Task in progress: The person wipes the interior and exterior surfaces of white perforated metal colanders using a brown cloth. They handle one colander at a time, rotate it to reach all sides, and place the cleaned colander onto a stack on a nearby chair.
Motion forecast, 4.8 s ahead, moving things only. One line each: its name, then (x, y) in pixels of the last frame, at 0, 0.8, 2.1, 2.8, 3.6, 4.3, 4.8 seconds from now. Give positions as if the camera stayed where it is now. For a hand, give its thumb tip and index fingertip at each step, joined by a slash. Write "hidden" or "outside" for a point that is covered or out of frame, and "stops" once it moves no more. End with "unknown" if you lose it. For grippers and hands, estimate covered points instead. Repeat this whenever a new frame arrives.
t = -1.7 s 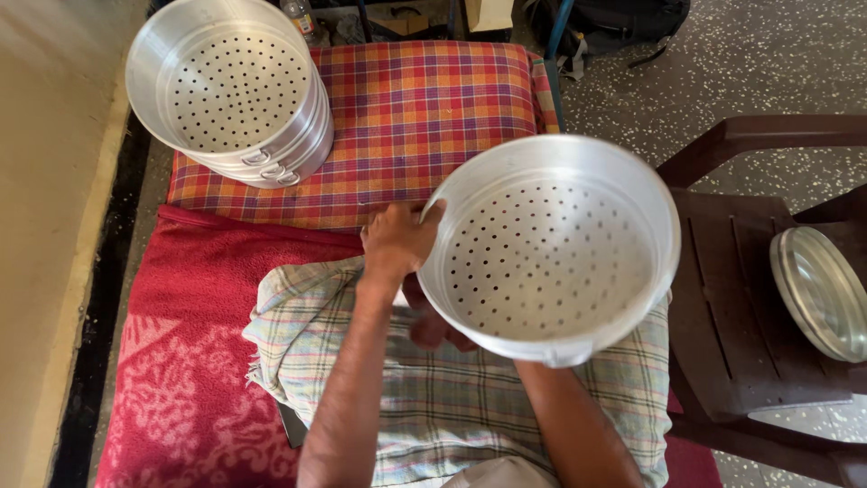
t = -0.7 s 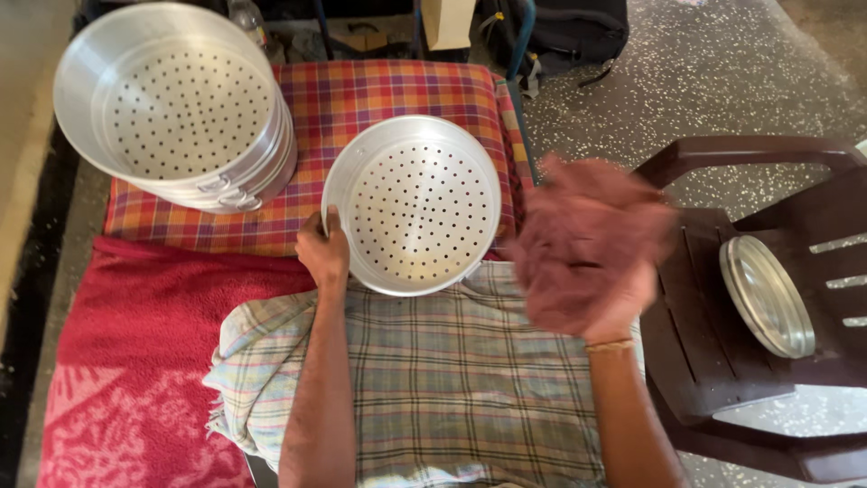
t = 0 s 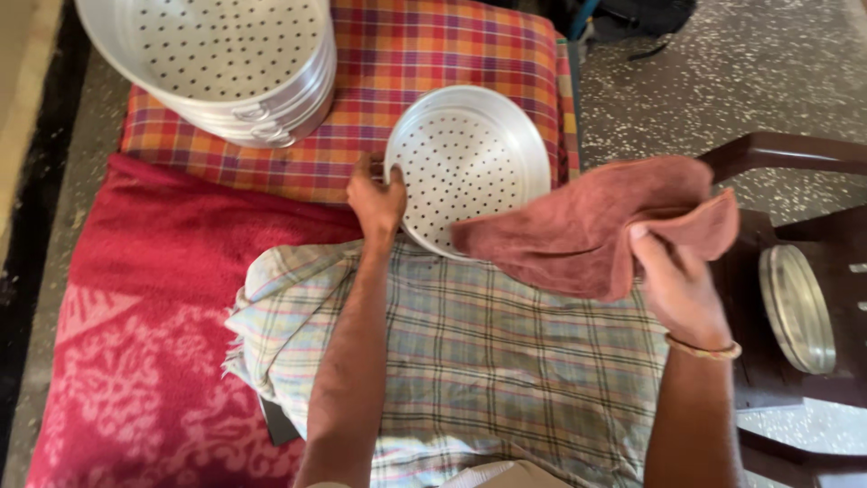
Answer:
perforated aluminium colander: (465, 174) (475, 167) (478, 159) (524, 154) (522, 178) (495, 187) (496, 168)
reddish-brown cloth: (603, 228) (663, 225) (673, 165) (449, 150) (461, 234) (506, 164) (520, 157)
left hand: (394, 163)/(386, 157) (425, 176)/(406, 136) (395, 145)/(399, 128) (334, 136)/(390, 109) (443, 156)/(450, 165) (445, 160)/(438, 149) (454, 163)/(435, 140)
right hand: (646, 228)/(630, 225) (791, 223)/(742, 188) (722, 222)/(681, 195) (397, 198)/(394, 185) (464, 277)/(449, 249) (509, 146)/(549, 133) (524, 220)/(526, 220)

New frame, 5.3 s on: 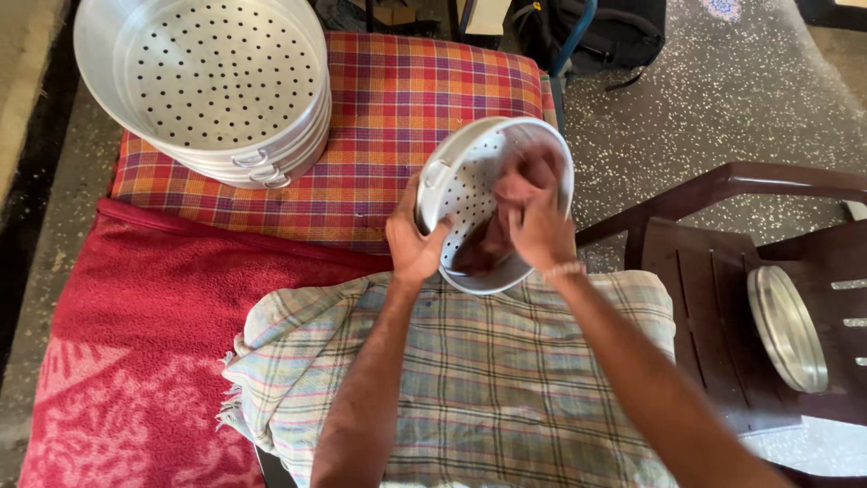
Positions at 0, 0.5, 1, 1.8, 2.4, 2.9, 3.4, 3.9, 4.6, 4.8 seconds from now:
perforated aluminium colander: (488, 202) (473, 190) (473, 202) (511, 218) stops
reddish-brown cloth: (512, 203) (592, 212) (715, 292) (613, 292) (589, 279) (570, 297) (585, 324) (520, 325) (668, 350) (757, 402)
left hand: (450, 215)/(418, 171) (424, 193)/(409, 177) (414, 200)/(386, 191) (642, 357)/(633, 295) (645, 292)/(643, 279) (569, 220)/(577, 231) (437, 210)/(419, 249) (415, 229)/(422, 241) (480, 253)/(462, 238) (720, 284)/(658, 256)
right hand: (511, 211)/(523, 189) (676, 200)/(657, 180) (718, 230)/(700, 203) (614, 276)/(588, 238) (532, 301)/(549, 267) (640, 381)/(694, 297) (739, 323)/(704, 320) (670, 291)/(625, 285) (860, 320)/(850, 295) (753, 341)/(741, 314)

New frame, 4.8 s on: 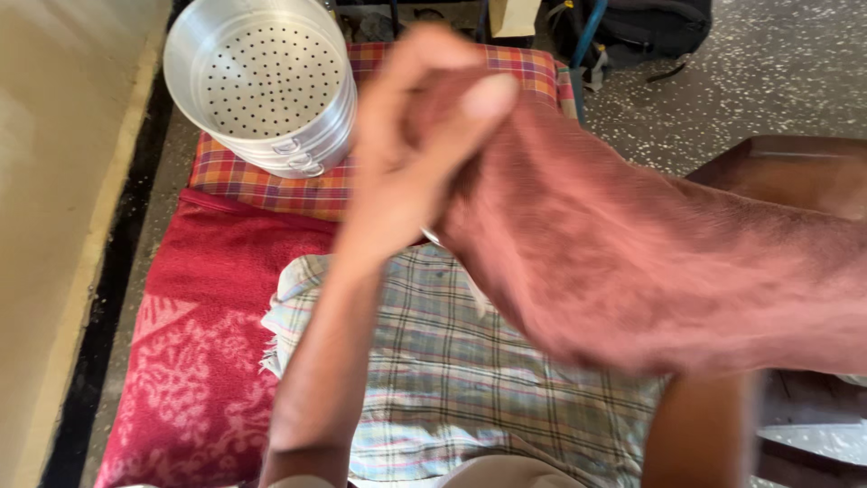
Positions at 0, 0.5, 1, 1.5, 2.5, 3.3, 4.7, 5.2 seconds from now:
perforated aluminium colander: (481, 165) (481, 165) (471, 174) (478, 158) (477, 149) stops
reddish-brown cloth: (623, 258) (538, 271) (493, 175) (468, 154) (456, 178) (452, 172) (473, 175) (468, 187)
left hand: (505, 111)/(488, 111) (477, 163)/(451, 170) (409, 164)/(388, 172) (411, 134)/(404, 141) (406, 124)/(416, 124) (412, 122)/(416, 121) (411, 117)/(418, 113) (411, 119)/(417, 114)
right hand: (661, 237)/(655, 216) (486, 277)/(465, 241) (460, 177)/(447, 160) (447, 137)/(457, 110) (464, 151)/(451, 146) (440, 132)/(442, 125) (455, 143)/(460, 107) (429, 159)/(425, 138)

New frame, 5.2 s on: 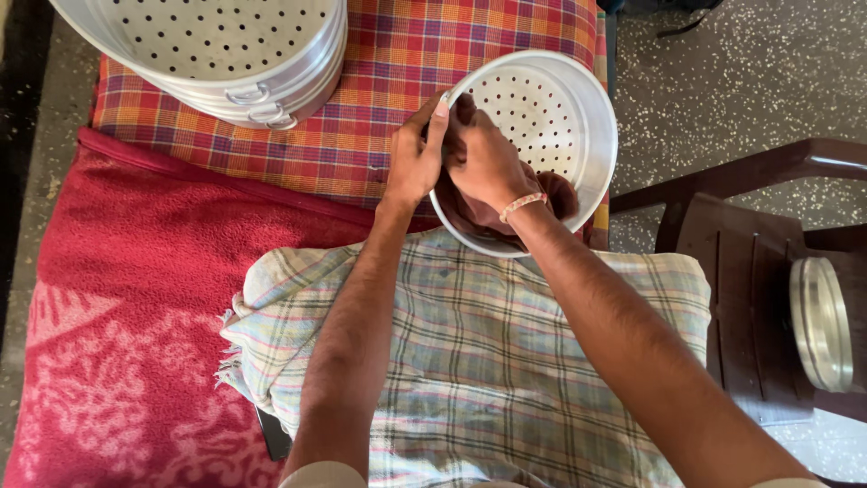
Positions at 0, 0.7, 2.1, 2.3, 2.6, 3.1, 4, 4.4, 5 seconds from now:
perforated aluminium colander: (524, 149) (523, 153) (528, 157) (528, 156) (524, 158) (527, 159) (528, 161) stops
reddish-brown cloth: (499, 197) (507, 197) (491, 188) (490, 176) (513, 170) (514, 168) (516, 169) (518, 176) (519, 177)
left hand: (443, 103)/(443, 88) (444, 103)/(446, 90) (446, 107)/(445, 95) (447, 104)/(446, 91) (447, 110)/(443, 99) (453, 109)/(448, 94) (452, 140)/(452, 93) (462, 125)/(452, 92) (471, 128)/(463, 93)
right hand: (451, 152)/(449, 122) (484, 170)/(464, 143) (501, 169)/(471, 142) (496, 173)/(473, 155) (527, 146)/(513, 106) (522, 144)/(512, 83) (533, 153)/(532, 97) (536, 144)/(538, 86) (534, 158)/(570, 89)

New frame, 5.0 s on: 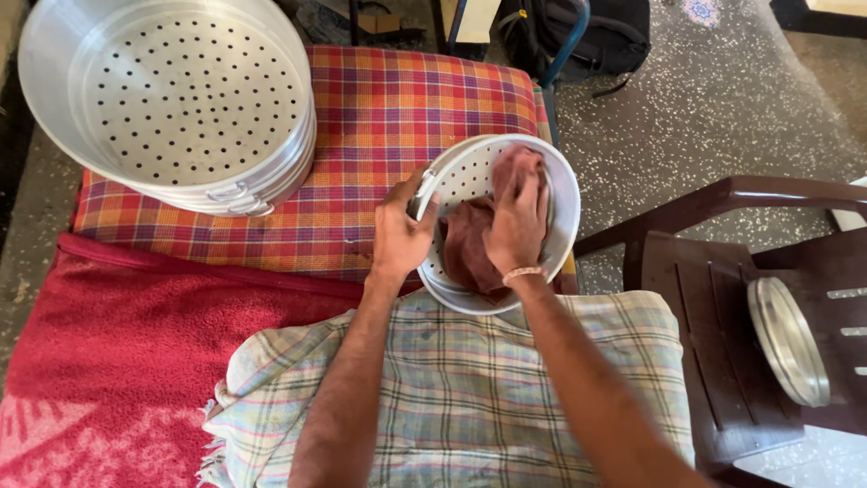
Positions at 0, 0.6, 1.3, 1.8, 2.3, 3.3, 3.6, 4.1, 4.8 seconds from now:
perforated aluminium colander: (490, 222) (493, 220) (489, 215) (467, 227) (471, 201) (470, 181) (478, 184) (486, 185) (466, 180)
reddish-brown cloth: (485, 230) (491, 232) (480, 247) (458, 261) (483, 218) (474, 205) (463, 220) (450, 186) (515, 207)
left hand: (436, 193)/(425, 163) (440, 192)/(428, 163) (438, 196)/(417, 174) (430, 189)/(404, 179) (411, 201)/(399, 167) (414, 212)/(395, 176) (425, 200)/(402, 172) (423, 189)/(404, 165) (402, 172)/(394, 161)
right hand: (496, 212)/(519, 152) (516, 207)/(510, 150) (505, 246)/(527, 201) (485, 273)/(451, 235) (510, 191)/(497, 142) (501, 204)/(512, 135) (478, 234)/(492, 204) (446, 210)/(433, 208) (531, 176)/(539, 147)

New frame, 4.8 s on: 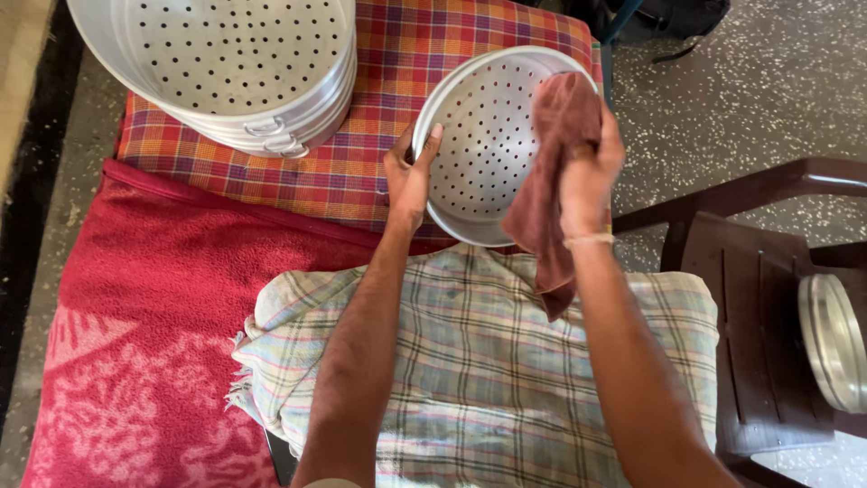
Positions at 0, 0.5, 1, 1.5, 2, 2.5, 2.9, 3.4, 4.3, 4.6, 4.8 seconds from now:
perforated aluminium colander: (504, 144) (508, 137) (508, 146) (513, 146) (510, 148) (519, 153) (518, 158) (517, 155) (514, 162) (520, 164) (528, 170)
reddish-brown cloth: (553, 176) (528, 203) (531, 154) (504, 172) (494, 213) (537, 226) (523, 255) (494, 259) (512, 255) (447, 234) (441, 237)
left hand: (439, 131)/(431, 120) (440, 132)/(431, 118) (450, 139)/(438, 119) (447, 143)/(439, 120) (450, 144)/(441, 123) (452, 141)/(441, 113) (451, 152)/(440, 116) (436, 140)/(433, 121) (415, 140)/(430, 133) (410, 129)/(429, 150) (416, 136)/(430, 161)
right hand: (573, 145)/(586, 114) (474, 224)/(440, 200) (501, 123)/(533, 74) (476, 139)/(483, 83) (502, 200)/(525, 195) (598, 208)/(576, 207) (504, 252)/(517, 221) (423, 233)/(427, 190) (484, 253)/(478, 235) (434, 194)/(427, 167) (424, 197)/(426, 171)

